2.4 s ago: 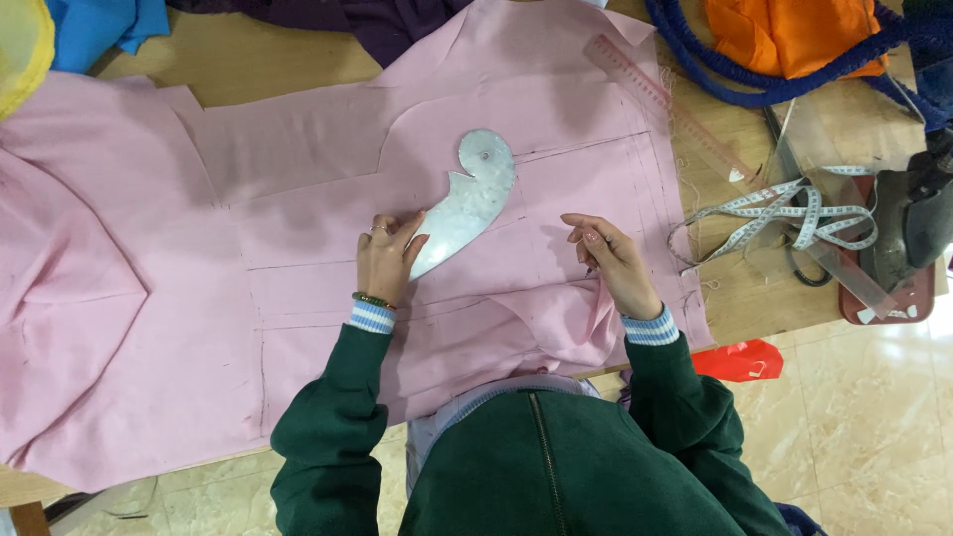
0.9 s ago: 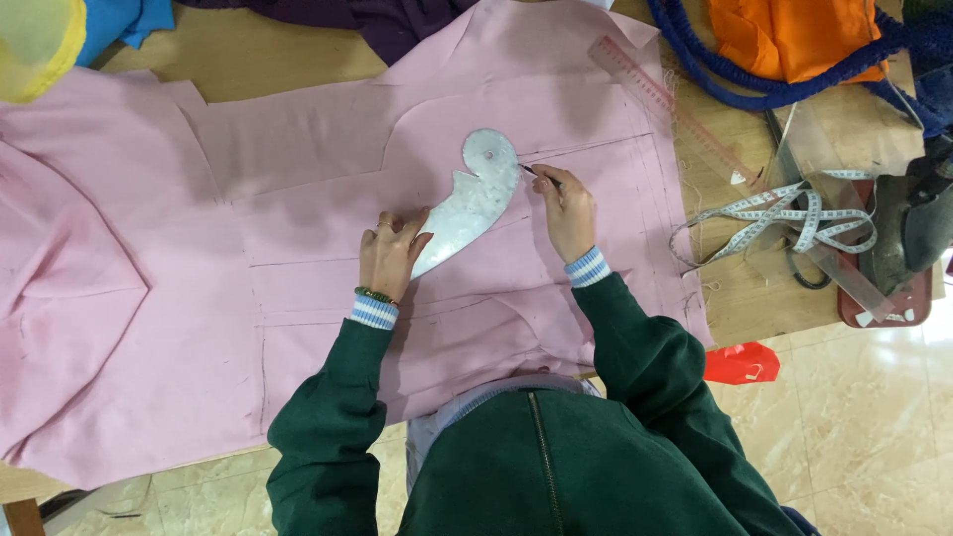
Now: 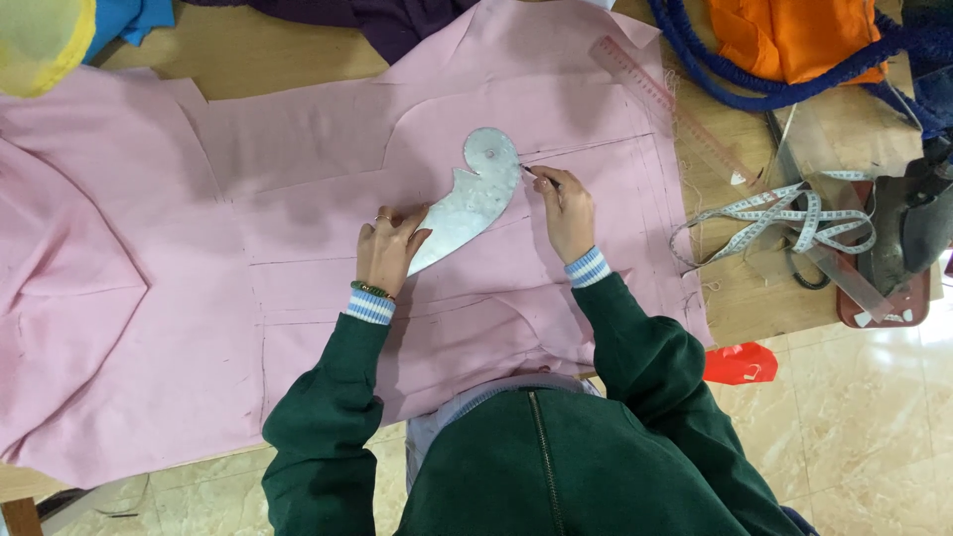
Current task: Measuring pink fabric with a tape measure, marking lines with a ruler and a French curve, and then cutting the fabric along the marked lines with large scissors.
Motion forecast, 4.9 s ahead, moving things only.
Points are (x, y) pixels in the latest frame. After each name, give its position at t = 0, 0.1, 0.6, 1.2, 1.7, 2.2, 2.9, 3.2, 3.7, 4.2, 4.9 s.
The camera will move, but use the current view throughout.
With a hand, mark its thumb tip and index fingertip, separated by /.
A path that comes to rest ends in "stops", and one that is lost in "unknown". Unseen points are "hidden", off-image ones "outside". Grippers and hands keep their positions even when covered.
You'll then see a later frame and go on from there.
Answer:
metal French curve: (471, 205) (472, 205) (471, 206) (472, 204) (473, 205) (471, 206) (472, 207) (471, 205) (472, 207) (471, 207) (447, 194)
thin dark marking pen: (538, 174) (537, 180) (541, 181) (534, 204) (526, 214) (542, 161) (540, 175) (528, 212) (526, 214) (525, 217) (548, 202)
left hand: (430, 231)/(426, 208) (431, 230)/(426, 209) (431, 230)/(425, 211) (431, 230)/(426, 210) (432, 231)/(426, 211) (432, 232)/(427, 211) (432, 232)/(427, 210) (431, 232)/(427, 211) (432, 232)/(427, 212) (432, 235)/(427, 213) (403, 234)/(401, 213)
right hand: (544, 179)/(534, 169) (540, 184)/(531, 175) (546, 185)/(536, 175) (536, 206)/(525, 198) (533, 214)/(519, 210) (552, 158)/(537, 158) (546, 174)/(535, 172) (531, 213)/(520, 210) (529, 214)/(518, 212) (528, 216)/(515, 214) (561, 204)/(547, 199)

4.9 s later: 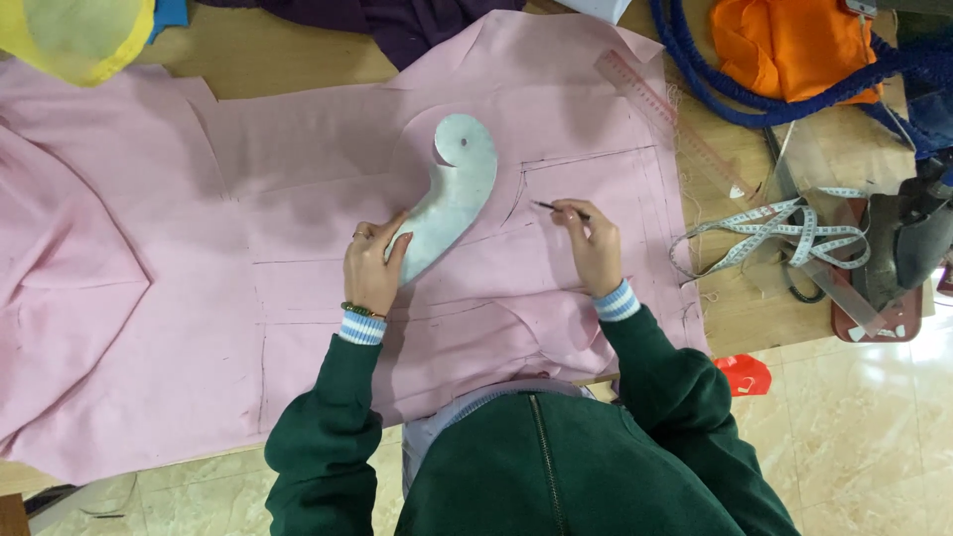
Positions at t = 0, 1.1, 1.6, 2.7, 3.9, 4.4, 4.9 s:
metal French curve: (454, 198) (488, 209) (549, 368) (711, 269) (758, 203) (769, 220) (769, 220)
thin dark marking pen: (554, 208) (587, 215) (634, 333) hidden hidden (576, 309) (544, 307)
smaller cut pink fabric piece: (479, 342) (479, 342) (479, 342) (479, 342) (479, 342) (479, 342) (442, 371)
left hand: (409, 236)/(408, 216) (443, 252)/(441, 231) (518, 370)/(526, 348) (539, 366)/(537, 335) (553, 378)/(513, 344) (511, 392)/(473, 359) (377, 339)/(365, 325)
right hand: (568, 211)/(553, 206) (576, 205)/(562, 213) (553, 365)/(554, 336) (744, 306)/(749, 311) (759, 225)/(774, 214) (563, 352)/(550, 302) (512, 333)/(512, 297)

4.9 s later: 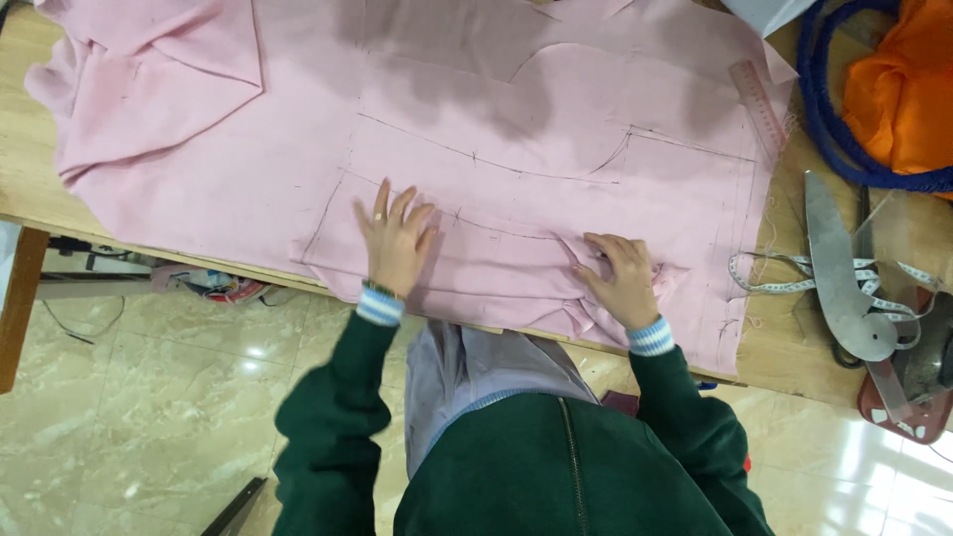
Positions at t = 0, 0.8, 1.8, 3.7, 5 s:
metal French curve: (837, 275) (837, 275) (837, 275) (837, 275) (851, 263)
thin dark marking pen: (610, 255) hidden (664, 270) hidden hidden
smaller cut pink fabric piece: (491, 275) (493, 272) (498, 270) (197, 90) (197, 90)
left hand: (438, 228)/(435, 209) (419, 216)/(409, 184) (519, 313)/(505, 260) (359, 185)/(357, 154) (603, 343)/(616, 312)
right hand: (569, 269)/(583, 235) (737, 237)/(757, 232) (605, 286)/(623, 252) (809, 314)/(830, 293) (834, 290)/(866, 278)

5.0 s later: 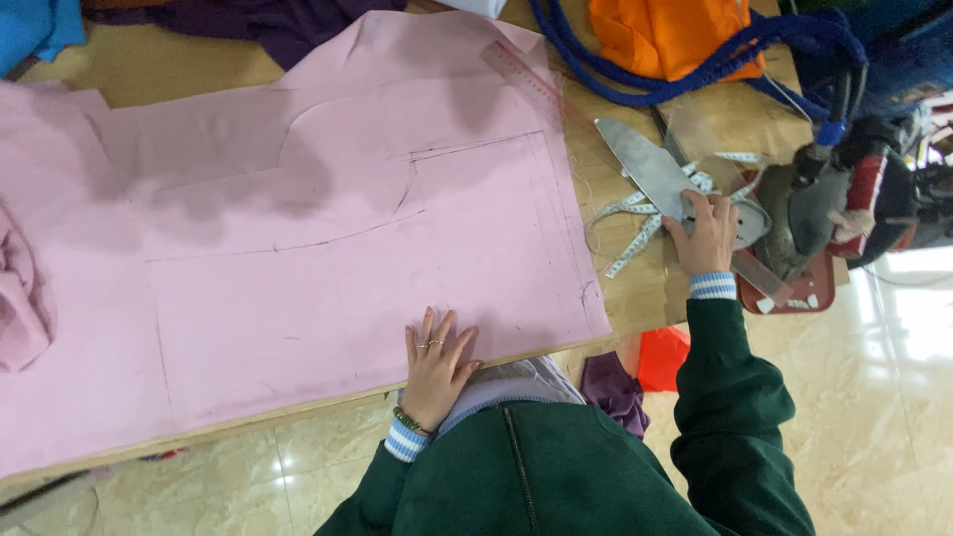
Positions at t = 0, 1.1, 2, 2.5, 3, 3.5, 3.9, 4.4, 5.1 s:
metal French curve: (670, 185) (672, 202) (672, 202) (672, 202) (672, 202) (672, 202) (672, 202) (672, 202) (611, 246)
thin dark marking pen: hidden (508, 240) (804, 309) hidden hidden hidden hidden hidden (806, 278)
large black scissors: (681, 156) (681, 156) (681, 156) (681, 156) (681, 156) (706, 206) (710, 205) (777, 260) (817, 340)
large pink fabric with marked lines: (283, 253) (283, 253) (283, 253) (283, 253) (283, 253) (283, 253) (283, 253) (309, 239) (316, 238)
left hand: (478, 362)/(477, 328) (383, 381)/(375, 355) (481, 395)/(492, 367) (509, 386)/(515, 356) (522, 386)/(531, 355) (514, 389)/(523, 358) (516, 388)/(523, 357) (562, 370)/(571, 334) (571, 289)/(584, 262)
right hand: (665, 216)/(687, 194) (478, 244)/(477, 227) (812, 310)/(807, 303) (824, 258)/(831, 255) (762, 299)/(765, 306) (719, 263)/(734, 253) (726, 262)/(751, 260) (797, 311)/(821, 315) (817, 423)/(833, 430)

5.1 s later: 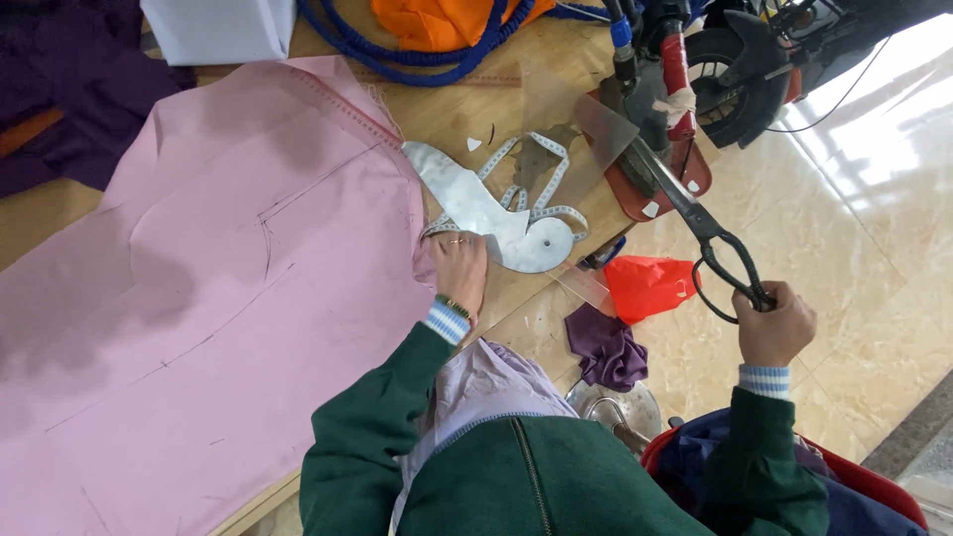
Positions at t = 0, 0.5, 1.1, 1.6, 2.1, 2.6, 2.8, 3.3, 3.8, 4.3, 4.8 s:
metal French curve: (485, 216) (524, 193) (522, 125) stops
large black scissors: (697, 220) (727, 231) (755, 282) (606, 252) (648, 196) (615, 179) (619, 190) (575, 316) (574, 329) (559, 322) (549, 326)
white tape measure: (529, 191) (530, 178) (521, 201) (521, 201) (516, 147) (487, 161) (487, 161) (492, 163) (515, 145) (512, 138) (489, 136)
long clear ruler with red markings: (447, 185) (447, 185) (463, 177) (469, 180) (468, 133) (439, 113) stops
left hand: (475, 271)/(474, 240) (508, 211)/(513, 213) (470, 205)/(462, 190) (469, 196)/(470, 180) (493, 169)/(492, 158) (476, 248)/(463, 212) (499, 287)/(475, 243) (483, 211)/(462, 162) (489, 146)/(497, 146) (485, 145)/(495, 127) (487, 188)/(449, 159)
right hand: (743, 293)/(758, 293) (717, 307)/(727, 306) (652, 300)/(665, 282) (583, 272)/(605, 273) (622, 210)/(642, 210) (604, 214)/(624, 213) (609, 231)/(631, 230) (562, 338)/(567, 324) (560, 364)/(568, 352) (547, 356)/(553, 340) (539, 361)/(545, 343)

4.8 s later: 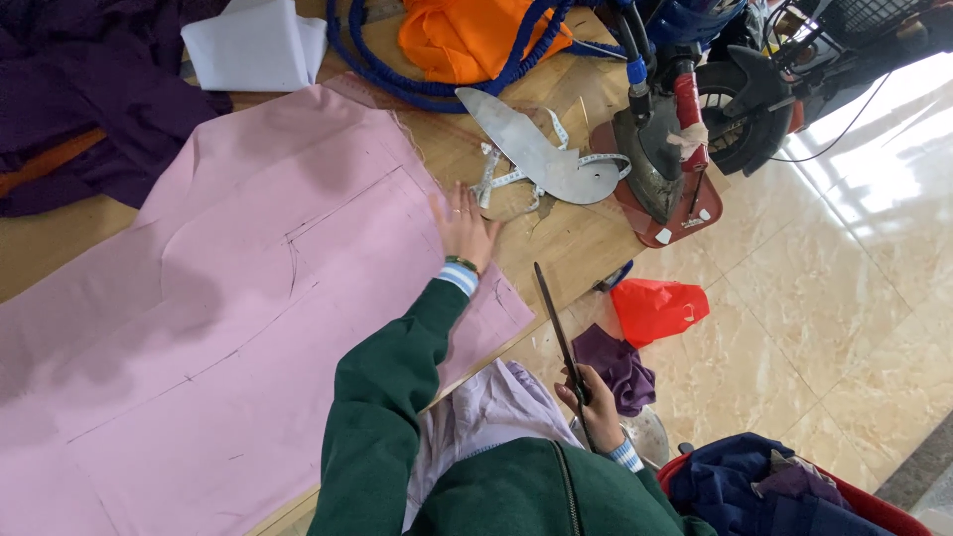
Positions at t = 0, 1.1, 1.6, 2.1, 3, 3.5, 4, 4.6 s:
large black scissors: (567, 354) (581, 376) (600, 412) (580, 395) (571, 368) (579, 363) (587, 357) (595, 393)
left hand: (505, 217)/(468, 189) (496, 260)/(472, 217) (532, 391)/(519, 346) (534, 384)/(521, 337) (515, 404)/(504, 352) (473, 406)/(457, 366) (497, 407)/(489, 368) (534, 387)/(534, 339)
right hand: (556, 389)/(561, 371) (584, 410)/(573, 398) (615, 432)/(601, 425) (596, 417)/(579, 400) (589, 415)/(569, 400) unknown

